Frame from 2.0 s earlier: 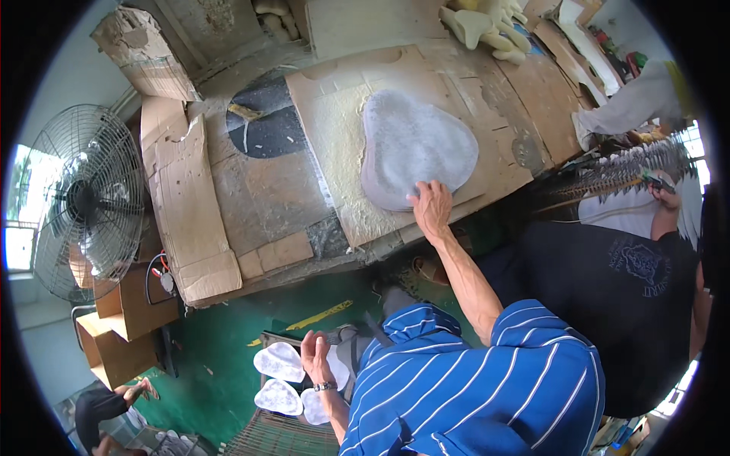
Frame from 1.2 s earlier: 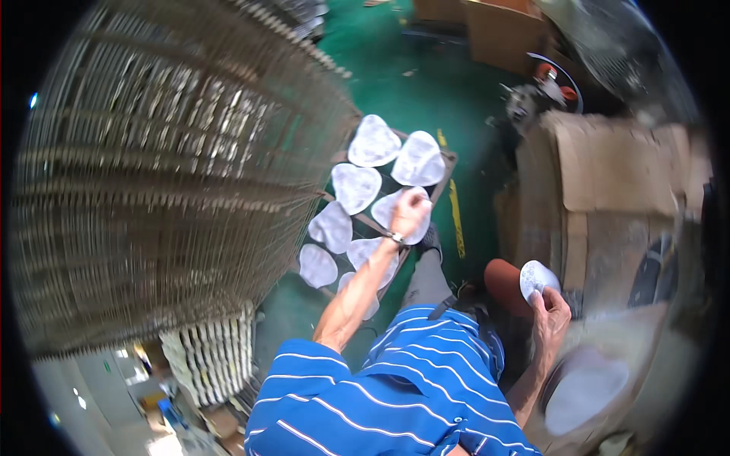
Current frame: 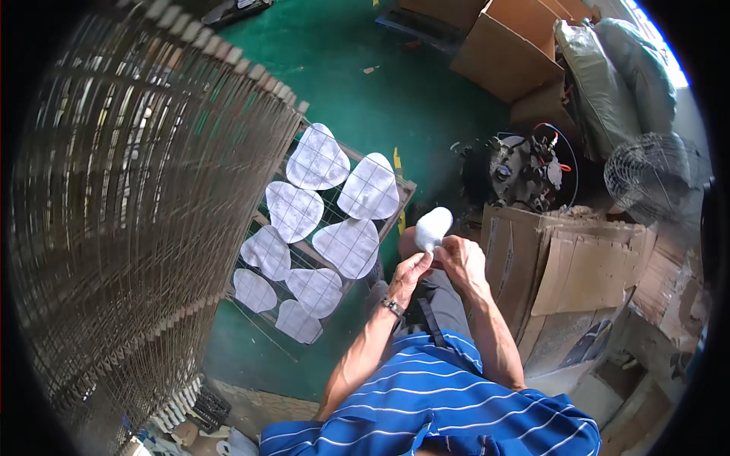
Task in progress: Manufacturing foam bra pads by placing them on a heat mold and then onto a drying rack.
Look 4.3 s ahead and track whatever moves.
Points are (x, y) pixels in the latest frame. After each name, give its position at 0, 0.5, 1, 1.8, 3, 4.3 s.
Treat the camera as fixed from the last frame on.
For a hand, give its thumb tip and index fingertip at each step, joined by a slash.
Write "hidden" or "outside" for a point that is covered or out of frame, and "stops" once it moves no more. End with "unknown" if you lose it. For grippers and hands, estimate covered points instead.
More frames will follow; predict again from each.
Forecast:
white pad with orange back: (430, 229) (408, 168) (350, 148) (312, 165) (327, 159) (327, 159)
white pad with orange back: hidden hidden hidden hidden (517, 429) (466, 277)
left hand: (429, 257)/(433, 258) (396, 179)/(390, 180) (321, 161)/(312, 153) (296, 177)/(291, 183) (420, 320)/(417, 307) (452, 312)/(455, 297)
right hand: (440, 250)/(446, 244) (419, 187)/(424, 187) (421, 201)/(421, 198) (407, 218)/(408, 215) (494, 419)/(497, 424) (470, 324)/(475, 320)

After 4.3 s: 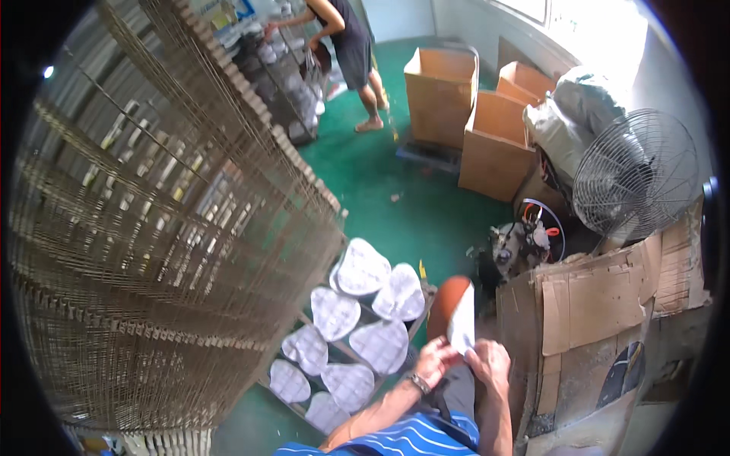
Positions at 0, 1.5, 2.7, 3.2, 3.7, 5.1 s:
white pad with orange back: (455, 313) (332, 317) stops
white pad with orange back: hidden hidden hidden outside outside (379, 347)
left hand: (452, 348)/(454, 339) (322, 346)/(317, 345) (373, 357)/(376, 362) (393, 371)/(391, 375) (439, 370)/(432, 365) (383, 373)/(375, 363)
right hand: (468, 353)/(474, 354) (430, 322)/(429, 317) (506, 400)/(510, 396) (534, 443)/(538, 440) outside (437, 381)/(445, 377)

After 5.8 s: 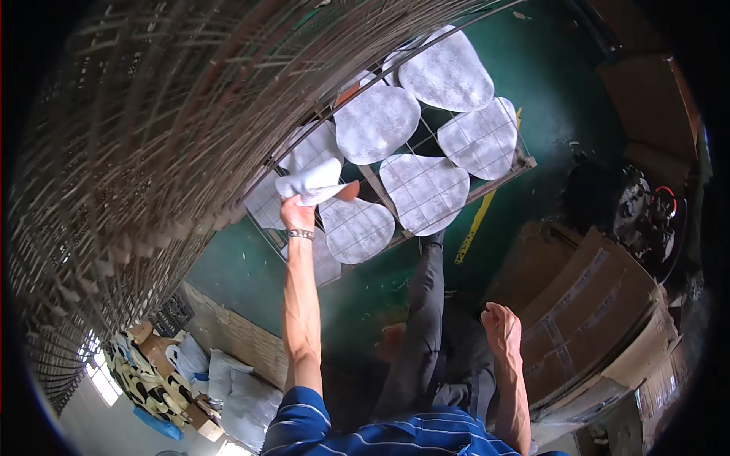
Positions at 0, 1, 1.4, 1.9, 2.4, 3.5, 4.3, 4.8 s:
white pad with orange back: (315, 184) (307, 169) stops
white pad with orange back: (512, 452) (512, 452) (512, 452) (503, 455) outside (320, 257) (266, 212) (266, 212)
left hand: (297, 195)/(290, 179) (489, 293)/(487, 277) (527, 363)/(528, 344) (522, 386)/(522, 370) (529, 449)/(520, 443) (325, 288)/(318, 277) (330, 250)/(325, 250) (455, 294)/(450, 272)
right hand: (488, 315)/(491, 306) (523, 404)/(527, 394) (510, 437)/(507, 437) (496, 442)/(495, 447) outside (475, 386)/(485, 371) (460, 349)/(467, 336) (511, 403)/(517, 392)

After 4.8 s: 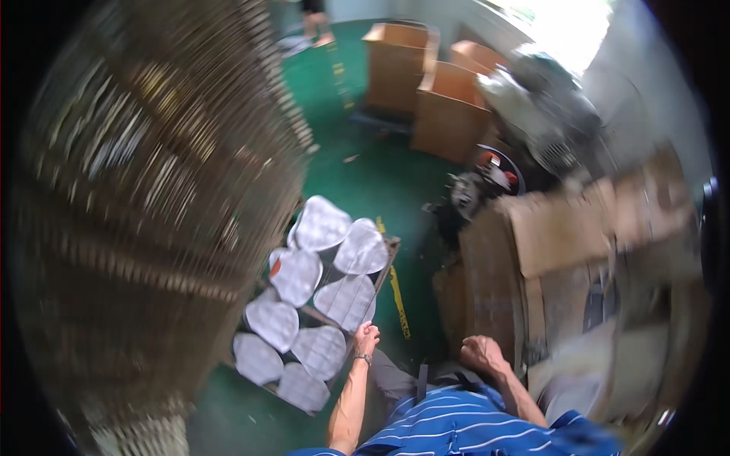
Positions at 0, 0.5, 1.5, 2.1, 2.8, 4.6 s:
white pad with orange back: (570, 401) (570, 401) (574, 371) (424, 324) (294, 371) hidden
left hand: (376, 326)/(369, 320) (437, 331)/(434, 323) (528, 355)/(525, 357) (429, 338)/(425, 326) (304, 384)/(293, 385) (438, 336)/(434, 326)
right hand: (465, 349)/(466, 342) (515, 374)/(516, 375) (568, 379)/(571, 378) (438, 347)/(442, 341) (365, 351)/(364, 346) (544, 401)/(549, 406)

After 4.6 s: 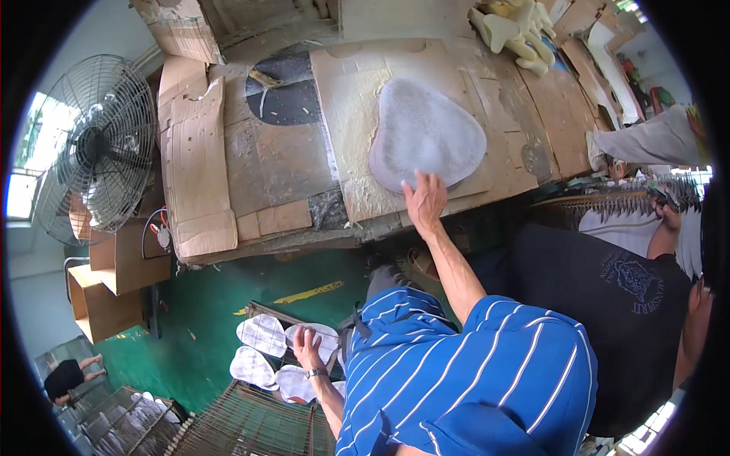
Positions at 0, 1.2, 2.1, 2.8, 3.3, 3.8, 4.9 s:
white pad with orange back: (430, 135) (295, 358) (364, 348) (351, 365) stops
white pad with orange back: hidden (422, 139) (422, 139) (422, 139) (422, 139) (422, 139) (430, 125)
left hand: (308, 332)/(302, 327) (310, 361)/(306, 360) (394, 354)/(393, 350) (362, 345)/(365, 348) (312, 337)/(307, 339) (310, 305)/(304, 298) (310, 281)/(308, 273)
right hand: (404, 189)/(414, 179) (315, 357)/(313, 346) (342, 322)/(342, 315) (329, 318)/(329, 310) (317, 266)/(312, 259) (385, 213)/(387, 205) (421, 163)/(424, 155)

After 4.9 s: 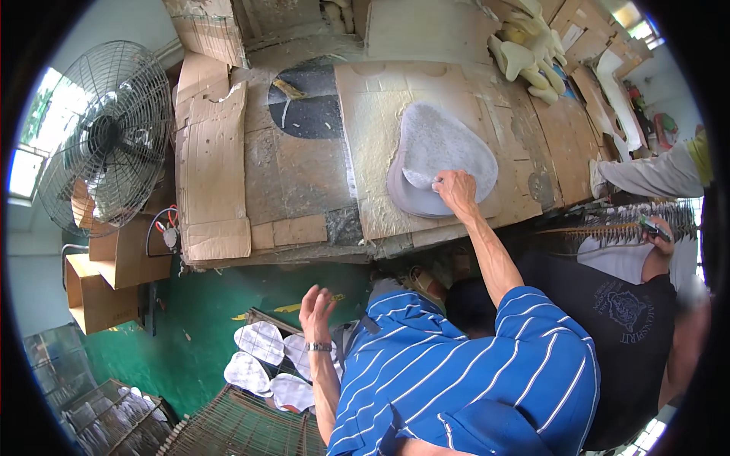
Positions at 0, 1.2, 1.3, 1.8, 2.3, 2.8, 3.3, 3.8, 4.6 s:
white pad with orange back: (445, 150) (271, 385) (267, 383) (313, 354) (316, 352) (304, 356) stops
white pad with orange back: hidden (433, 156) (433, 156) (433, 156) (433, 156) (433, 156) (433, 156) (442, 157) (265, 314)
left hand: (322, 294)/(318, 286) (285, 384)/(280, 380) (284, 386)/(280, 385) (334, 342)/(339, 346) (331, 346)/(341, 348) (300, 354)/(297, 362) (298, 378)/(293, 381) (292, 344)/(288, 341) (277, 325)/(270, 317)
right hand: (434, 186)/(438, 179) (284, 381)/(278, 375) (280, 380)/(275, 377) (317, 331)/(313, 331) (294, 316)/(289, 315) (306, 320)/(301, 314) (346, 268)/(349, 259) (431, 199)/(438, 191) (281, 328)/(284, 313)

